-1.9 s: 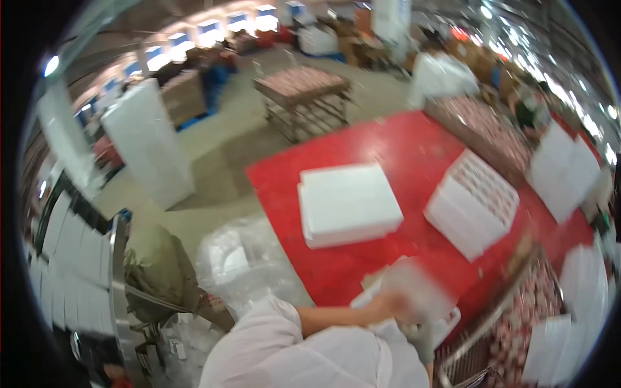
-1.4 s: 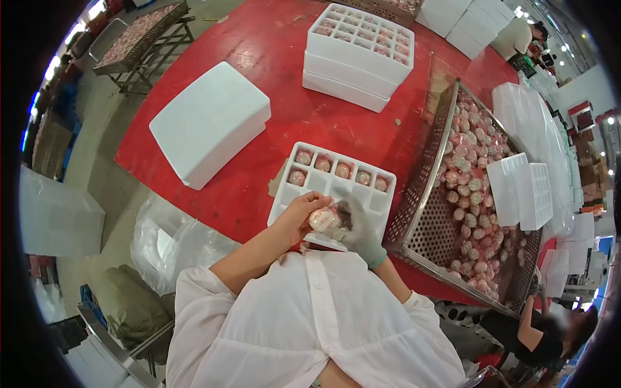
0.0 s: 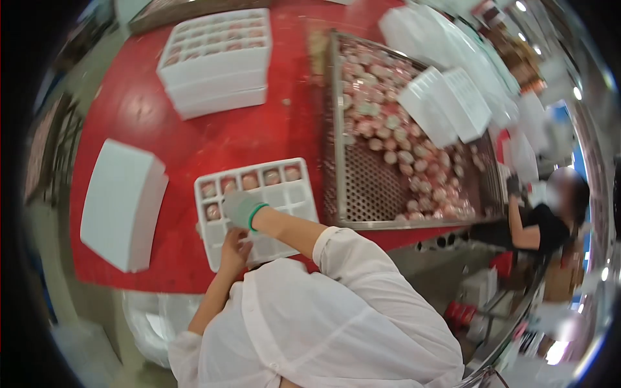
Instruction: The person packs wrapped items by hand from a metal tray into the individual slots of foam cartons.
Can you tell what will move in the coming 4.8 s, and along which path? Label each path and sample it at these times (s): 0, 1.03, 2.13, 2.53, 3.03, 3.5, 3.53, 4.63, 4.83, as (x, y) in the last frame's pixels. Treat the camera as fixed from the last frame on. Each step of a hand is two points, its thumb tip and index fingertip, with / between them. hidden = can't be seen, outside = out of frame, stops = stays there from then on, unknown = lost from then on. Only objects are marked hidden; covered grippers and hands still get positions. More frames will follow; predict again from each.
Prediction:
egg in red-and-clear wrapper: hidden (381, 157) (296, 245) (295, 251) (293, 238) (294, 234) (291, 234) (254, 205) (255, 205)
left hand: (250, 244)/(245, 232) (240, 234)/(238, 224) (274, 233)/(278, 231) (282, 236)/(274, 224) (269, 222)/(268, 214) (284, 212)/(284, 219) (285, 212)/(284, 219) (255, 230)/(257, 225) (253, 231)/(256, 225)
right hand: (233, 214)/(231, 208) (379, 157)/(380, 152) (298, 258)/(297, 235) (295, 263)/(283, 239) (294, 247)/(302, 232) (296, 247)/(293, 218) (296, 247)/(294, 215) (257, 204)/(254, 195) (257, 202)/(256, 199)

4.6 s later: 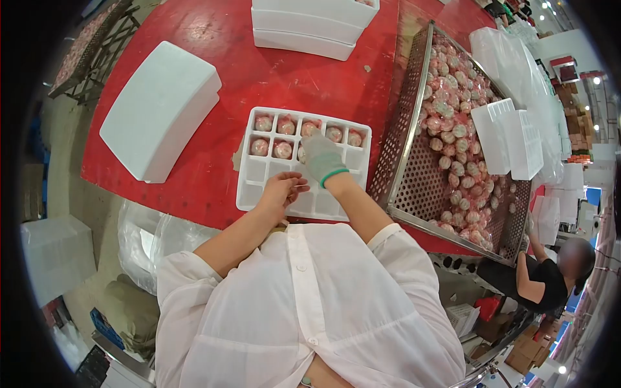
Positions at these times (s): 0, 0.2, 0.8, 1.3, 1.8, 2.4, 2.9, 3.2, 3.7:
egg in red-and-clear wrapper: hidden hidden hidden hidden (433, 184) (375, 189) (363, 201) (359, 206) (366, 185)
left hand: (296, 180)/(300, 176) (294, 180)/(297, 175) (432, 356)/(473, 346) (438, 366)/(478, 353) (361, 210)/(369, 194) (382, 200)/(383, 181) (353, 200)/(354, 188) (353, 196)/(354, 188) (353, 171)/(355, 169)
right hand: (307, 154)/(307, 144) (308, 153)/(307, 148) (461, 188)/(465, 186) (428, 222)/(436, 221) (437, 182)/(434, 178) (379, 207)/(371, 182) (380, 195)/(382, 189) (370, 188)/(371, 173) (359, 200)/(363, 172)

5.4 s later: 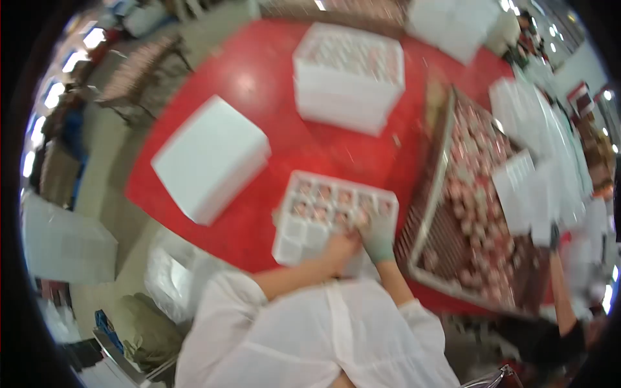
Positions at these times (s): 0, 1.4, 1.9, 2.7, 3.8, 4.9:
egg in red-and-clear wrapper: (430, 259) hidden (452, 243) (389, 246) (372, 259) hidden
left hand: (358, 241)/(359, 236) (348, 250)/(357, 230) (369, 245)/(371, 226) (376, 245)/(383, 237) (382, 239)/(383, 246) (367, 244)/(369, 241)
right hand: (360, 221)/(367, 206) (427, 265)/(431, 258) (450, 242)/(453, 234) (383, 251)/(390, 242) (375, 269)/(384, 248) (376, 223)/(378, 221)

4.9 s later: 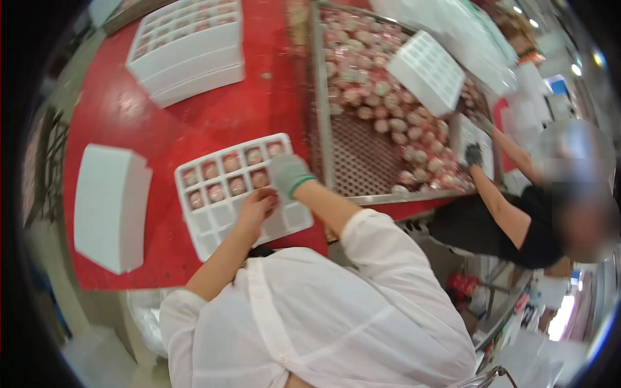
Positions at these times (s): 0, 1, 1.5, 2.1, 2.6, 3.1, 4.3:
egg in red-and-clear wrapper: hidden hidden (319, 197) (287, 204) (283, 221) (293, 238) (195, 224)
left hand: (273, 198)/(275, 193) (268, 202)/(274, 199) (310, 209)/(307, 181) (275, 203)/(271, 196) (263, 204)/(267, 211) (277, 211)/(276, 219) (197, 250)/(191, 239)
right hand: (274, 170)/(277, 167) (409, 165)/(416, 151) (326, 197)/(320, 191) (278, 226)/(277, 191) (281, 238)/(280, 208) (295, 254)/(288, 224) (199, 230)/(194, 214)

